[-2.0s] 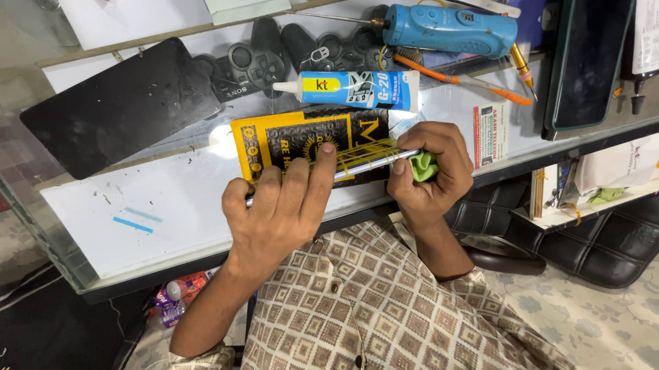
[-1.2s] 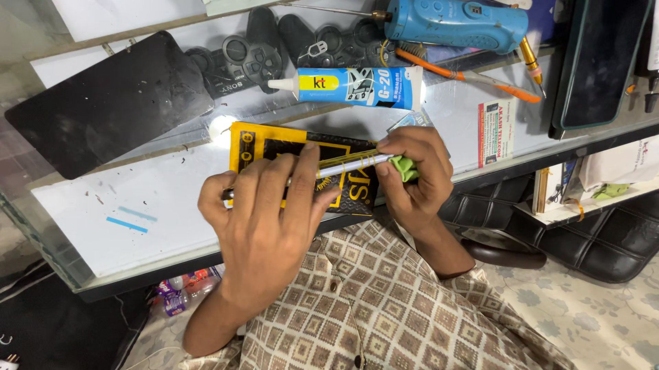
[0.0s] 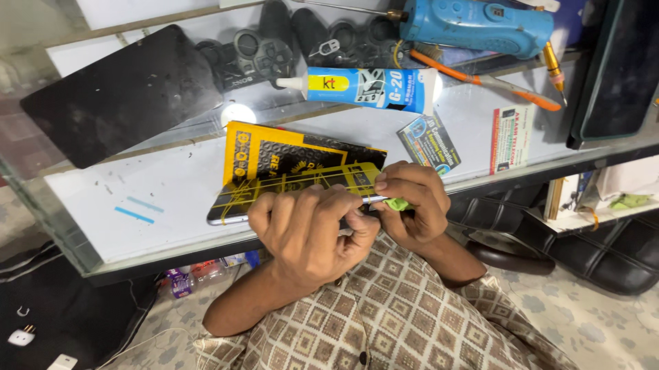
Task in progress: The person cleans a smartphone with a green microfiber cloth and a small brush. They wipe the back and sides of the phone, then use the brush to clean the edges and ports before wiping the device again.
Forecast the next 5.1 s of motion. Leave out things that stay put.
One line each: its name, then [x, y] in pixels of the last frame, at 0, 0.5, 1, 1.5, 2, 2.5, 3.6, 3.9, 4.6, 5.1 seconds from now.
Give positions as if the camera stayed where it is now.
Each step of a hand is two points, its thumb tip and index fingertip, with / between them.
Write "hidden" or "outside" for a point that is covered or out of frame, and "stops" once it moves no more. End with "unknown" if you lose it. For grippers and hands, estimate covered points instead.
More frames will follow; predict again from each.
smartphone wrapped in yellow rubber bands: [299, 195] [297, 196] [295, 196] [299, 197] [299, 193] [308, 183] [317, 197] [323, 203] stops
green microfiber cloth: [397, 203] [399, 203] [396, 201] [397, 200] [442, 186] [404, 200] [381, 180] [387, 185] [381, 181] [376, 184]
yellow and black flat package: [304, 166] [304, 166] [304, 166] [304, 166] [304, 166] [316, 184] stops
left hand: [352, 200]/[348, 191] [353, 201]/[354, 195] [338, 205]/[353, 180] [337, 202]/[345, 176] [339, 198]/[347, 168] [324, 190]/[344, 151] [334, 191]/[346, 159] [340, 195]/[351, 165] [348, 194]/[350, 163] [346, 195]/[349, 165]
right hand: [369, 196]/[385, 183] [371, 194]/[385, 182] [365, 198]/[381, 182] [369, 200]/[376, 182] [447, 194]/[467, 172] [443, 203]/[438, 189] [362, 181]/[371, 178] [367, 184]/[378, 182] [372, 179]/[380, 174] [370, 179]/[379, 173]

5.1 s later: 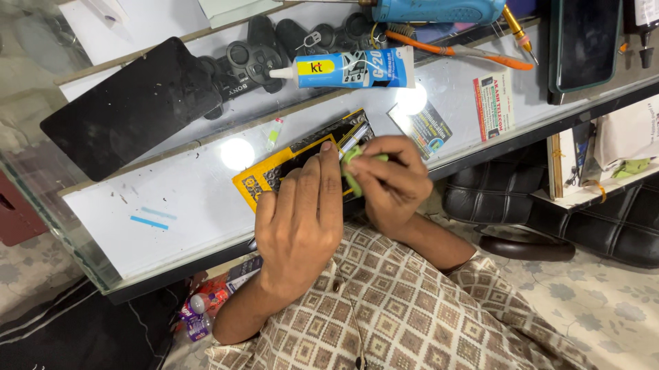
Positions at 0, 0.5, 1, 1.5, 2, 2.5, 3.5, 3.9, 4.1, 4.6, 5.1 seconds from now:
smartphone wrapped in yellow rubber bands: [309, 184] [309, 181] [309, 198] [318, 191] [308, 189] [297, 169] [309, 157] stops
green microfiber cloth: [357, 164] [416, 172] [390, 172] [364, 196] [433, 203] [387, 187] [354, 171] [357, 174] [405, 177] [358, 192] [352, 199]
left hand: [326, 172]/[323, 142] [321, 174]/[325, 141] [308, 209]/[299, 188] [313, 219]/[310, 207] [308, 221]/[307, 217] [307, 204]/[308, 198] [325, 208]/[299, 173] [327, 207]/[300, 170] [326, 206]/[299, 170] [326, 204]/[298, 171] [320, 205]/[300, 169]
right hand: [351, 161]/[358, 153] [423, 169]/[423, 164] [401, 166]/[402, 160] [365, 190]/[365, 186] [438, 192]/[437, 188] [382, 192]/[383, 184] [348, 179]/[350, 170] [355, 174]/[358, 167] [402, 174]/[406, 175] [348, 190]/[348, 181] [343, 196]/[338, 185]

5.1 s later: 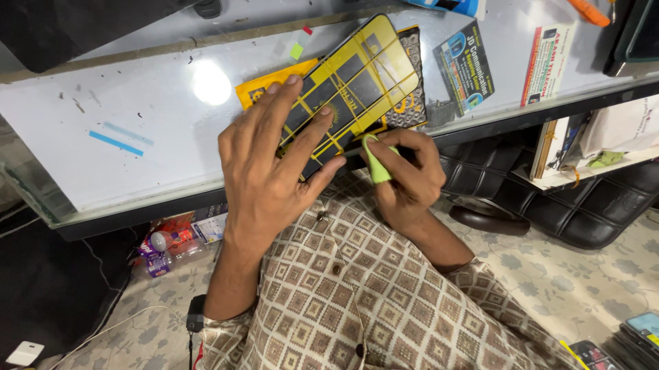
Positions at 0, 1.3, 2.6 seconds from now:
smartphone wrapped in yellow rubber bands: [341, 100] [350, 99] [321, 103]
green microfiber cloth: [378, 157] [477, 130] [350, 137]
left hand: [340, 159]/[326, 112] [323, 167]/[304, 132] [283, 138]/[289, 126]
right hand: [366, 152]/[367, 138] [490, 124]/[507, 119] [332, 254]/[342, 123]

